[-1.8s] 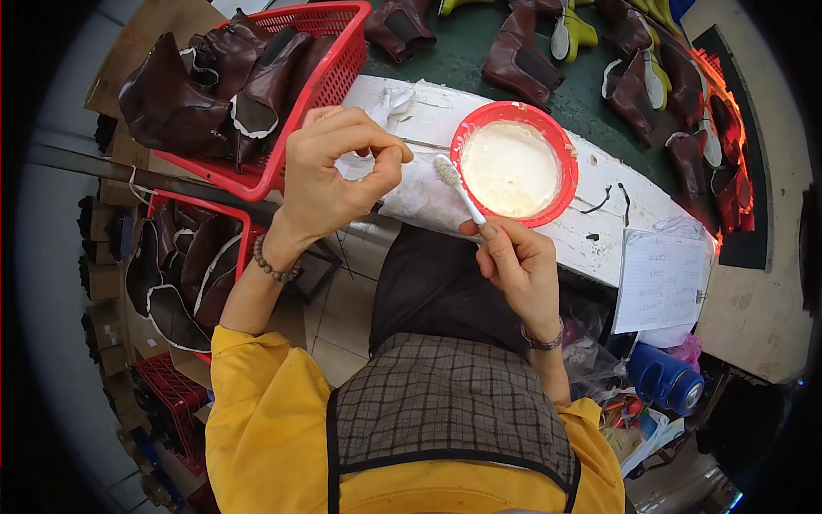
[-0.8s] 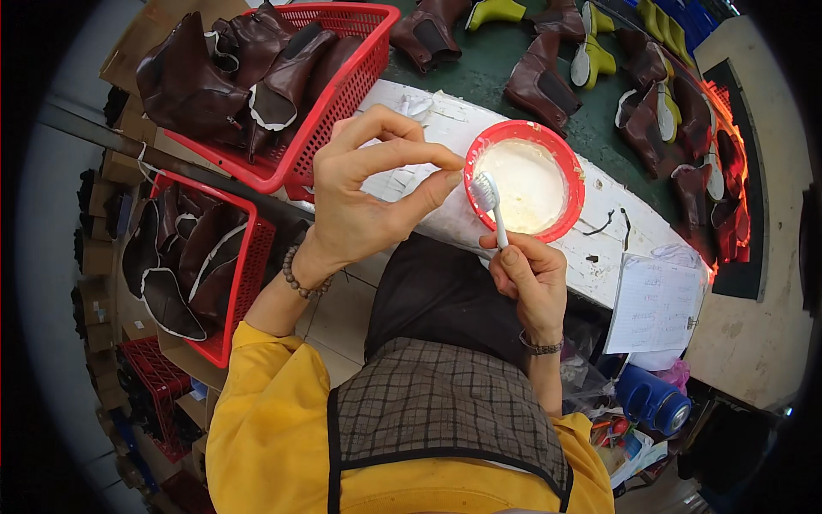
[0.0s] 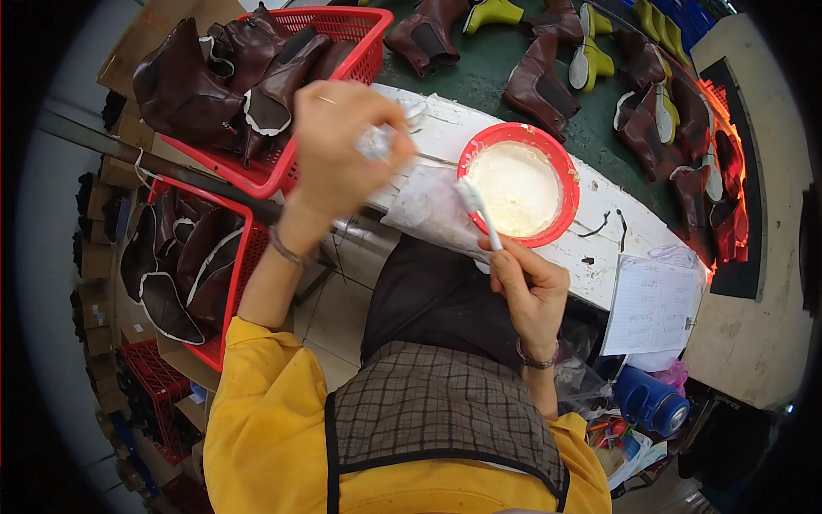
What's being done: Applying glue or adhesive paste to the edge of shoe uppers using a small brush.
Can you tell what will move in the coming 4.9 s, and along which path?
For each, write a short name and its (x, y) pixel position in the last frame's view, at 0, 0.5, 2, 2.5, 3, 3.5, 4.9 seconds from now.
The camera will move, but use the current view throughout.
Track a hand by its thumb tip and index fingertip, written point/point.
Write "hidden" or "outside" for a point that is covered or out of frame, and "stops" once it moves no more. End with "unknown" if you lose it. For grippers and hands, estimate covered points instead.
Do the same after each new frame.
white and purple toothbrush: (493, 236) (512, 228) (478, 231) (526, 232) (499, 226) (496, 226) (475, 241)
left hand: (400, 138)/(399, 137) (415, 158)/(414, 171) (429, 183)/(420, 188) (402, 165)/(404, 179) (451, 179)/(451, 161) (455, 181)/(451, 155) (320, 105)/(327, 108)
right hand: (496, 253)/(487, 236) (528, 238)/(491, 248) (491, 248)/(492, 231) (541, 236)/(506, 238) (505, 237)/(477, 231) (493, 242)/(487, 223) (482, 249)/(468, 255)

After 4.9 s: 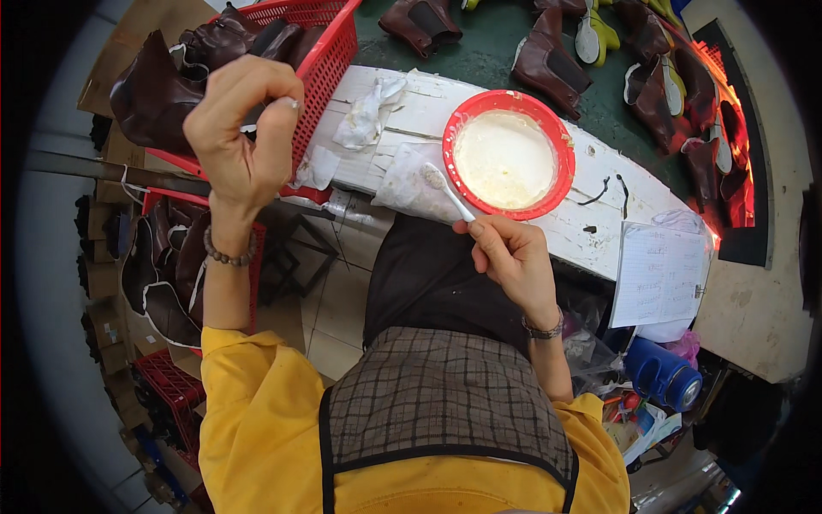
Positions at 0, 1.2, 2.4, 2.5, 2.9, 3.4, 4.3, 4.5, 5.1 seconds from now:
white and purple toothbrush: (466, 216) (454, 229) (484, 206) (484, 206) (457, 188) (630, 200) (572, 174) (565, 174) (572, 161)
brown leather boot upper: (154, 103) (154, 103) (154, 103) (154, 103) (154, 103) (128, 98) (377, 130) (385, 124) (409, 202)
left hand: (281, 92)/(288, 94) (387, 185)/(396, 176) (263, 138)/(273, 163) (285, 141)/(289, 169) (434, 192)/(435, 172) (195, 89)/(162, 105) (334, 131)/(350, 91) (396, 97)/(359, 61) (423, 169)/(431, 145)
right hand: (474, 224)/(461, 231) (460, 242)/(448, 238) (498, 204)/(466, 224) (499, 202)/(464, 224) (446, 196)/(450, 184) (617, 192)/(604, 211) (581, 177)/(581, 171) (566, 177)/(568, 169) (572, 169)/(575, 152)

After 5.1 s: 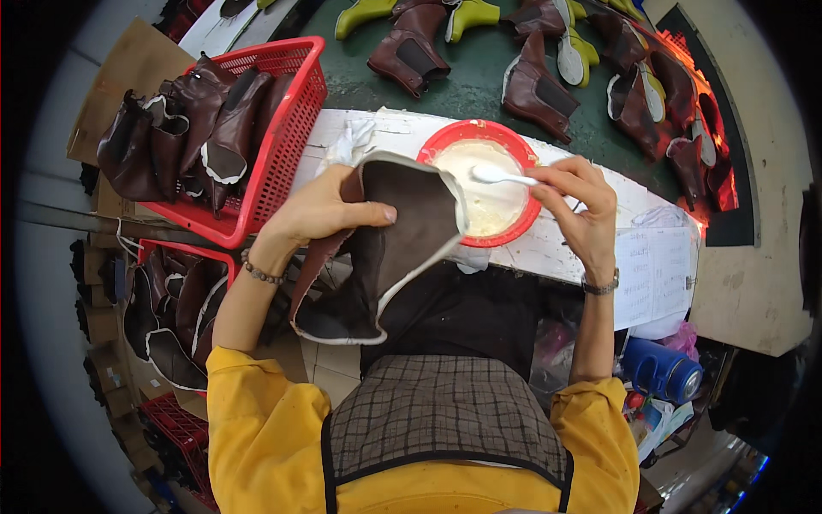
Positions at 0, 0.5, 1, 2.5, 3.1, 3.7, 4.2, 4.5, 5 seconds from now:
white and purple toothbrush: (534, 182) (505, 201) (538, 186) (546, 150) (490, 230) (514, 159) (502, 149) (485, 143) (505, 147)
brown leather boot upper: (379, 244) (381, 204) (367, 169) (387, 148) (397, 108) (356, 209) (376, 220) (405, 244) (383, 228)
left hand: (392, 210)/(399, 185) (375, 162)/(374, 138) (378, 217)/(339, 126) (377, 258)/(290, 158) (376, 167)/(347, 127) (301, 260)/(306, 179) (319, 236)/(339, 162) (338, 228)/(360, 158) (306, 212)/(352, 152)
right hand: (535, 190)/(536, 173) (504, 212)/(509, 196) (537, 192)/(540, 185) (545, 157)/(550, 139) (495, 231)/(496, 215) (516, 166)/(518, 149) (503, 158)/(505, 145) (488, 150)/(486, 136) (501, 160)/(501, 142)

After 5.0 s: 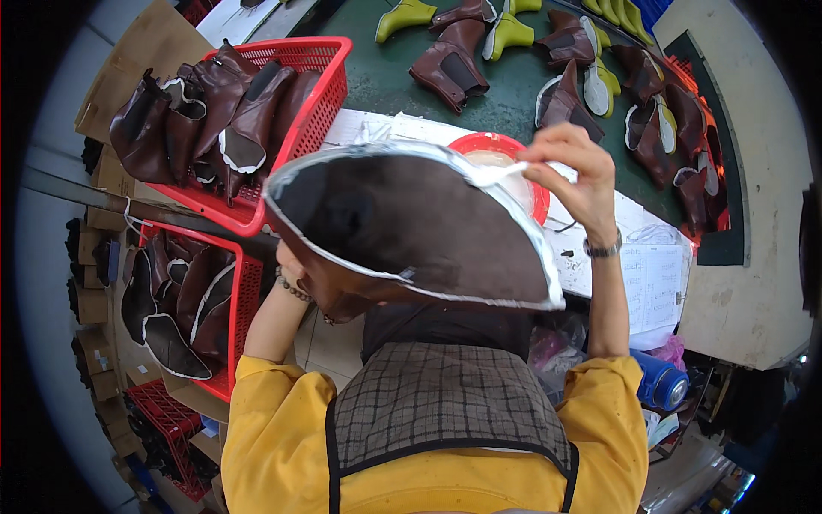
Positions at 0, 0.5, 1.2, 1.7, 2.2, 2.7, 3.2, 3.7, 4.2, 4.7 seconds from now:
white and purple toothbrush: (527, 166) (584, 182) (582, 203) (585, 188) (582, 187) (580, 182) (541, 201) (558, 186) (526, 173) (520, 210)
brown leather boot upper: (405, 231) (378, 36) (366, 7) (378, 19) stops
brown leather boot upper: (173, 347) (173, 347) (173, 347) (173, 347) (179, 344) (238, 258) (381, 176) (373, 184) (395, 237) (392, 174)
left hand: (335, 211)/(377, 156) (313, 58)/(340, 42) (361, 19)/outside (246, 40)/(254, 52) (189, 368)/(174, 373) (206, 303)/(186, 269) (389, 196)/(367, 137) (340, 172)/(348, 155) (359, 194)/(373, 174) (337, 161)/(340, 138)
right hand: (522, 177)/(523, 161) (585, 178)/(576, 176) (582, 201)/(577, 199) (583, 178)/(579, 179) (577, 171)/(574, 174) (583, 180)/(575, 179) (546, 204)/(548, 198) (561, 198)/(564, 187) (530, 185)/(529, 171) (522, 215)/(527, 202)

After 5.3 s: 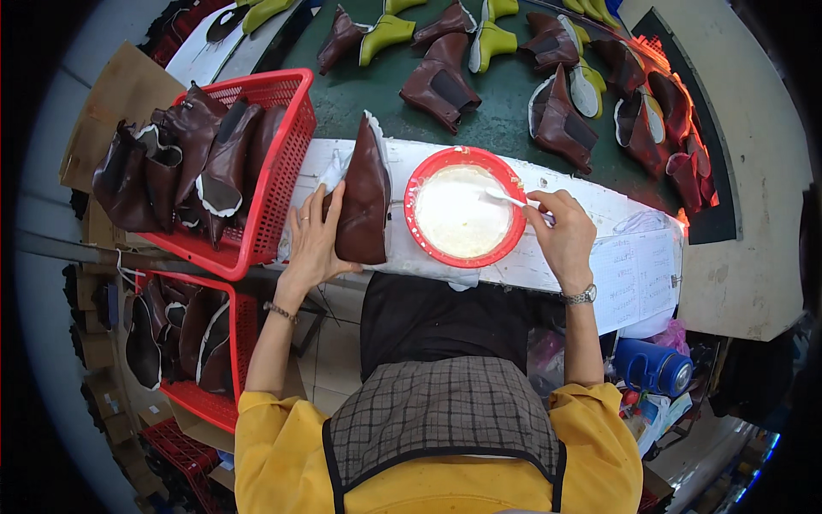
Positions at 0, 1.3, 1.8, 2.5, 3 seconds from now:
white and purple toothbrush: (524, 206) (495, 228) (519, 189) (496, 179) (449, 183)
brown leather boot upper: (363, 195) (417, 143) (366, 219) (397, 254) (442, 287)
left hand: (356, 265)/(339, 181) (386, 191)/(376, 133) (298, 283)/(310, 221) (308, 290)/(334, 229) (343, 312)/(400, 278)
right hand: (529, 213)/(532, 207) (497, 235)/(500, 221) (520, 195)/(522, 189) (500, 185)/(501, 173) (459, 189)/(457, 175)

